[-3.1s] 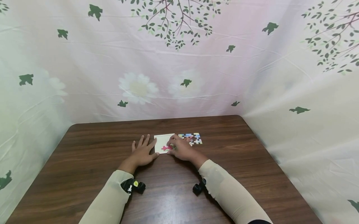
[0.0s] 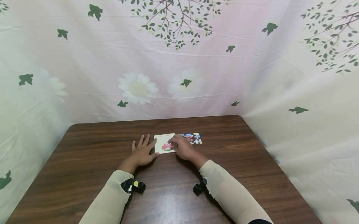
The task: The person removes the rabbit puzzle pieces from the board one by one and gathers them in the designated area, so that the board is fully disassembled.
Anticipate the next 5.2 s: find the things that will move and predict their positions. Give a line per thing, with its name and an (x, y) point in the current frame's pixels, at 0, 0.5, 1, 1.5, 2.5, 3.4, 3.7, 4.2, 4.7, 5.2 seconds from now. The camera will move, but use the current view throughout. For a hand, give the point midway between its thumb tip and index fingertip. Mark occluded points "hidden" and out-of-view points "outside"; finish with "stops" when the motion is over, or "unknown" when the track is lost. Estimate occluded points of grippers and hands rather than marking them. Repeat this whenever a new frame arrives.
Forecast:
pink and red puzzle piece: (167, 146) (171, 146) (178, 146) (182, 146) (191, 146) (191, 148) stops
right hand: (171, 146) (176, 146) (182, 146) (188, 146) (196, 147) stops

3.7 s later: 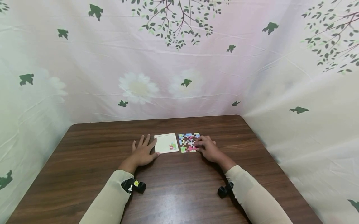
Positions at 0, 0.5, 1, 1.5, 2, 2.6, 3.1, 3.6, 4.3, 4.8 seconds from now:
right hand: (197, 149) (196, 150) (197, 149) (196, 148) (190, 147) (181, 148) (176, 148) stops

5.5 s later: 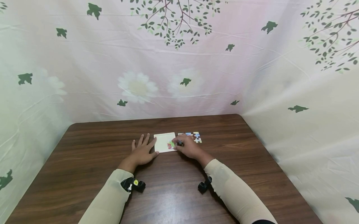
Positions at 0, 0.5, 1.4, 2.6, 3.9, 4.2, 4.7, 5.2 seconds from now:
green and red corner puzzle piece: (171, 145) (171, 145) (180, 145) (199, 144) (200, 147) (200, 147) (199, 146) hidden
right hand: (174, 146) (175, 146) (183, 147) (205, 145) (206, 148) stops

